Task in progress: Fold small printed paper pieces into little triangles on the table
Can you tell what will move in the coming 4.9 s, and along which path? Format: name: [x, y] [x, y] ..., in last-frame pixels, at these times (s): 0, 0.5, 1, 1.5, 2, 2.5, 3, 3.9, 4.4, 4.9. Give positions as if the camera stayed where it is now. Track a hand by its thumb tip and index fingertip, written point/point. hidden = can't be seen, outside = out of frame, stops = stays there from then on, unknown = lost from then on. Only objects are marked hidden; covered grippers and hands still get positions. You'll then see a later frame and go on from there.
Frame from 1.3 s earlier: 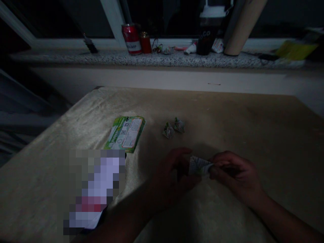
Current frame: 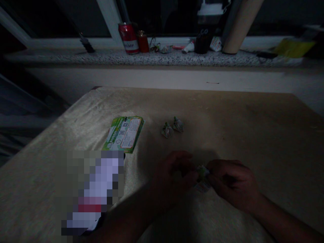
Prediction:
small folded printed paper: [203, 177] [201, 179] [201, 182] [201, 182] [202, 172] [197, 172] [197, 171] [199, 176] [198, 170] [197, 172]
left hand: [198, 176]/[192, 163] [204, 178]/[201, 180] [203, 177]/[200, 181] [201, 176]/[200, 181] [197, 172]/[196, 175] [193, 170]/[195, 175] [195, 172]/[193, 176] [195, 175]/[196, 181] [192, 169]/[194, 173] [191, 172]/[195, 175]
right hand: [207, 177]/[216, 188] [204, 179]/[215, 191] [203, 179]/[212, 191] [204, 180]/[213, 191] [200, 176]/[201, 179] [199, 174]/[202, 179] [200, 171]/[202, 179] [202, 175]/[215, 189] [203, 171]/[202, 180] [203, 170]/[206, 181]

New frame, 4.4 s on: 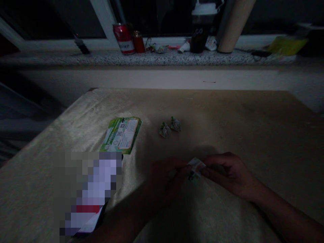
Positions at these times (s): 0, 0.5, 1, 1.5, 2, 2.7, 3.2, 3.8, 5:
small folded printed paper: [195, 169] [194, 170] [194, 165] [191, 167] [197, 169] [194, 169] [194, 171] [191, 172] [196, 183]
left hand: [189, 168]/[191, 172] [188, 170]/[192, 173] [186, 163]/[186, 167] [190, 161]/[189, 165] [196, 176]/[184, 191] [196, 174]/[194, 182] [196, 179]/[188, 191] [196, 175]/[190, 190] [197, 180]/[197, 196]
right hand: [200, 170]/[199, 178] [200, 168]/[203, 179] [204, 162]/[201, 167] [201, 173]/[194, 170] [199, 175]/[198, 178] [202, 176]/[201, 182] [199, 172]/[209, 186] [199, 175]/[208, 187] [201, 176]/[195, 178]

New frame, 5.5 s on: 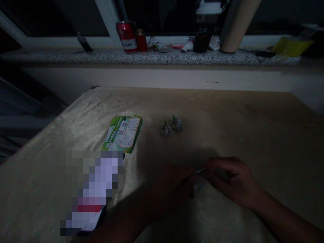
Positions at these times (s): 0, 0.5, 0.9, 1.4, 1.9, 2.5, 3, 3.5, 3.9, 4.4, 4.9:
small folded printed paper: [198, 179] [197, 177] [199, 176] [197, 172] [197, 170] [201, 172] [196, 168] [197, 170] [198, 170] [202, 170] [200, 165]
left hand: [198, 177]/[197, 196] [198, 179]/[199, 189] [193, 179]/[199, 183] [193, 176]/[196, 182] [194, 170]/[194, 186] [194, 179]/[199, 181] [194, 168]/[192, 184] [195, 170]/[193, 186] [197, 171]/[196, 186] [200, 170]/[197, 192] [195, 166]/[194, 188]
right hand: [203, 174]/[203, 179] [202, 175]/[198, 179] [201, 172]/[201, 179] [201, 169]/[196, 171] [202, 169]/[199, 174] [204, 166]/[203, 175] [203, 172]/[202, 177] [201, 169]/[205, 179] [201, 170]/[204, 183] [205, 169]/[207, 182] [203, 180]/[209, 197]

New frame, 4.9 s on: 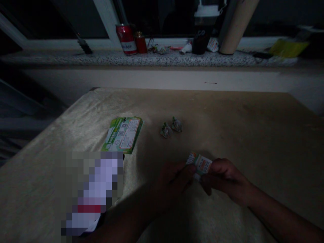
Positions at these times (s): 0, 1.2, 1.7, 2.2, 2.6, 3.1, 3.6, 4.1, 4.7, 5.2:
small folded printed paper: [199, 165] [203, 174] [206, 186] [211, 205] [212, 210] [203, 178] [204, 174] [193, 164] [196, 163] [202, 166]
left hand: [195, 167]/[194, 188] [204, 175]/[213, 193] [206, 187]/[188, 201] [210, 198]/[185, 203] [213, 204]/[188, 210] [204, 180]/[209, 198] [197, 169]/[192, 192] [186, 155]/[182, 169] [187, 164]/[186, 155] [192, 171]/[193, 166]
right hand: [202, 180]/[209, 197] [204, 169]/[203, 188] [205, 181]/[211, 194] [204, 187]/[224, 197] [202, 192]/[219, 203] [202, 177]/[207, 192] [208, 171]/[205, 183] [205, 169]/[204, 158] [205, 172]/[204, 166] [213, 167]/[207, 168]

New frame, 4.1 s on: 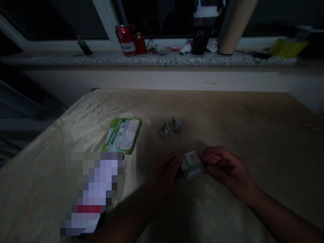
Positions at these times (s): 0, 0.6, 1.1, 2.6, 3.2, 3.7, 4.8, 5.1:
small folded printed paper: [192, 165] [196, 164] [202, 167] [198, 168] [196, 172] stops
left hand: [185, 156]/[182, 170] [187, 165]/[185, 155] [192, 172]/[192, 167] [189, 165]/[186, 173] [191, 164]/[193, 168] [191, 164]/[193, 166] [191, 165]/[192, 169] [191, 165]/[193, 169]
right hand: [204, 170]/[203, 158] [205, 173]/[203, 167] [213, 167]/[206, 168] [206, 165]/[209, 173] [198, 173]/[200, 167] [194, 172]/[197, 179] [192, 175]/[200, 182] [194, 173]/[199, 182]

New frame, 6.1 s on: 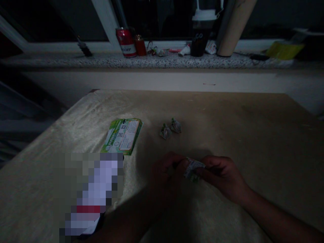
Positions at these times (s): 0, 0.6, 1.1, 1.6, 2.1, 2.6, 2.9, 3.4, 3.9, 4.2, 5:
small folded printed paper: [193, 169] [194, 170] [194, 171] [193, 171] [198, 176] [201, 171] stops
left hand: [185, 161]/[188, 166] [186, 162]/[189, 167] [186, 162]/[189, 167] [186, 161]/[188, 166] [193, 168]/[194, 172] [200, 174]/[197, 176] [197, 174]/[195, 178] [198, 174]/[196, 177] [199, 174]/[195, 174] [196, 172]/[192, 178] [197, 172]/[194, 177]
right hand: [195, 171]/[198, 178] [197, 170]/[200, 178] [199, 169]/[199, 180] [202, 171]/[201, 181] [194, 177]/[198, 187] [198, 173]/[200, 182] [197, 174]/[200, 182] [198, 172]/[201, 181] [201, 168]/[202, 175] [199, 169]/[200, 177] [201, 169]/[200, 177]

